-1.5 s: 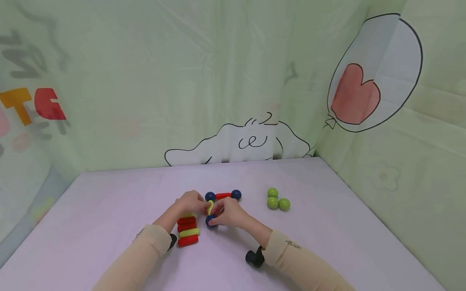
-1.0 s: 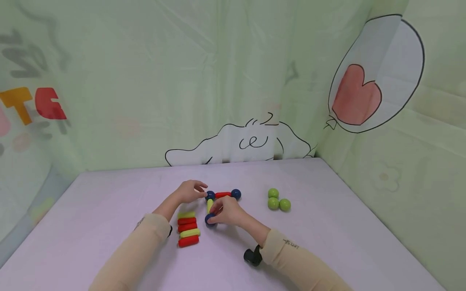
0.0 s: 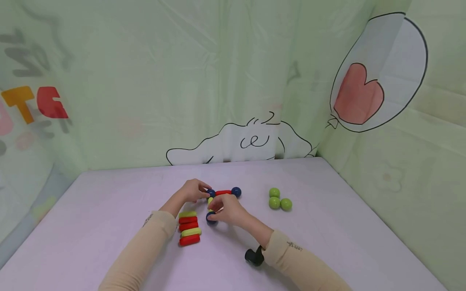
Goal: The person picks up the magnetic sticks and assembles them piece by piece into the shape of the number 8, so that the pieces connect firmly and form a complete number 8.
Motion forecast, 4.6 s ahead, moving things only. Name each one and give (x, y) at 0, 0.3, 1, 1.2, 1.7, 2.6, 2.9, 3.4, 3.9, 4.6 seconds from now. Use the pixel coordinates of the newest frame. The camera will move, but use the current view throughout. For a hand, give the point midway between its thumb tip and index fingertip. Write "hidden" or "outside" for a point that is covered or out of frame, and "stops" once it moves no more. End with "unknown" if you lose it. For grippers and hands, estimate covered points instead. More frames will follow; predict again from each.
red magnetic stick: (190, 240) (190, 240) (188, 241) (188, 241) (189, 243) (205, 240) (218, 236) (233, 224) (239, 213) (242, 206)
right hand: (219, 213) (213, 220) (202, 236) (202, 239) (203, 243) (218, 239) (230, 236) (246, 225) (252, 215) (254, 206)

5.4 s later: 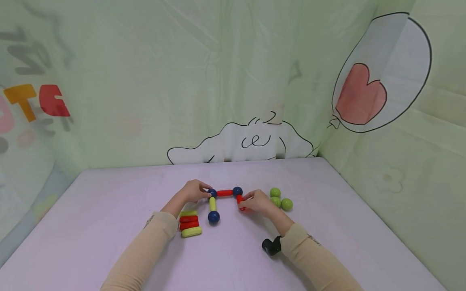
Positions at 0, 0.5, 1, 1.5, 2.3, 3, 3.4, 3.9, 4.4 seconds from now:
right hand: (253, 203) (253, 203) (253, 204) (253, 200) (236, 208) (215, 220) (207, 227) (204, 230) (205, 233)

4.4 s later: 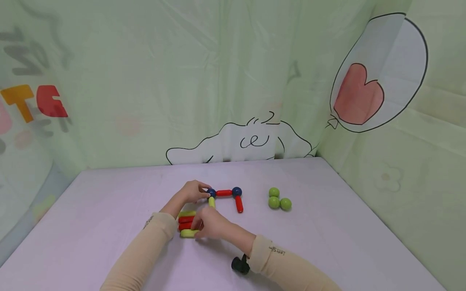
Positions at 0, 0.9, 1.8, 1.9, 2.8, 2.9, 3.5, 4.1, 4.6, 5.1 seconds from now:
yellow-green magnetic stick: (190, 234) (199, 235) (222, 224) (224, 222) (227, 218) stops
right hand: (204, 233) (212, 234) (234, 224) (236, 222) (240, 217) (240, 216) (239, 216) (242, 214) (250, 207) (266, 199)

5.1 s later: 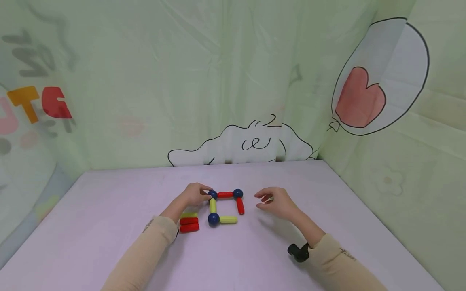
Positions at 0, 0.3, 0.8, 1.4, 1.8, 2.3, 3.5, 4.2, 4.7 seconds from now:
green magnetic ball: (275, 205) (275, 205) (275, 205) (274, 206) (269, 208) (258, 214) (242, 218) stops
left hand: (223, 193) (222, 191) (224, 197) (229, 217) stops
right hand: (267, 201) (276, 200) (282, 200) (283, 203) (278, 206) (268, 213) (253, 217) (253, 207) (252, 204)

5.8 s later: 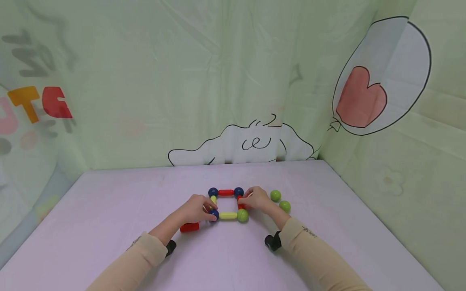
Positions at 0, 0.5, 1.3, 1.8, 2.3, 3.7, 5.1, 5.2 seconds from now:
red magnetic stick: (241, 203) (240, 202) (240, 202) (240, 199) (239, 198) (238, 192) stops
yellow-green magnetic stick: (229, 216) (228, 215) (228, 215) (229, 212) (229, 211) (228, 205) stops
yellow-green magnetic stick: hidden (192, 215) (192, 215) (189, 210) (192, 206) (209, 217) (215, 219) (215, 219)
green magnetic ball: (242, 215) (242, 215) (243, 215) (243, 212) (243, 210) (241, 204) stops
blue magnetic ball: (214, 216) (213, 215) (213, 215) (214, 213) (214, 211) (214, 205) stops
left hand: (228, 214) (213, 205) (200, 215) (200, 209) (202, 206) (221, 214) (225, 215) (225, 215)
right hand: (252, 200) (254, 202) (251, 213) (251, 211) (251, 209) (249, 203) (251, 201) (252, 200)

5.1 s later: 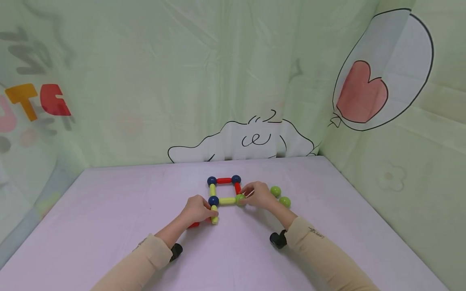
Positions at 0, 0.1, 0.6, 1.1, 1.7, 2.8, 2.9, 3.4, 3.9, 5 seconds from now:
green magnetic ball: (285, 202) (285, 202) (285, 202) (285, 202) (284, 203) (260, 217) (256, 218) (237, 226) (223, 229) (214, 226)
right hand: (251, 197) (252, 196) (267, 194) (286, 195) (293, 201) (270, 214) (267, 216) (247, 223) (234, 226) (225, 224)

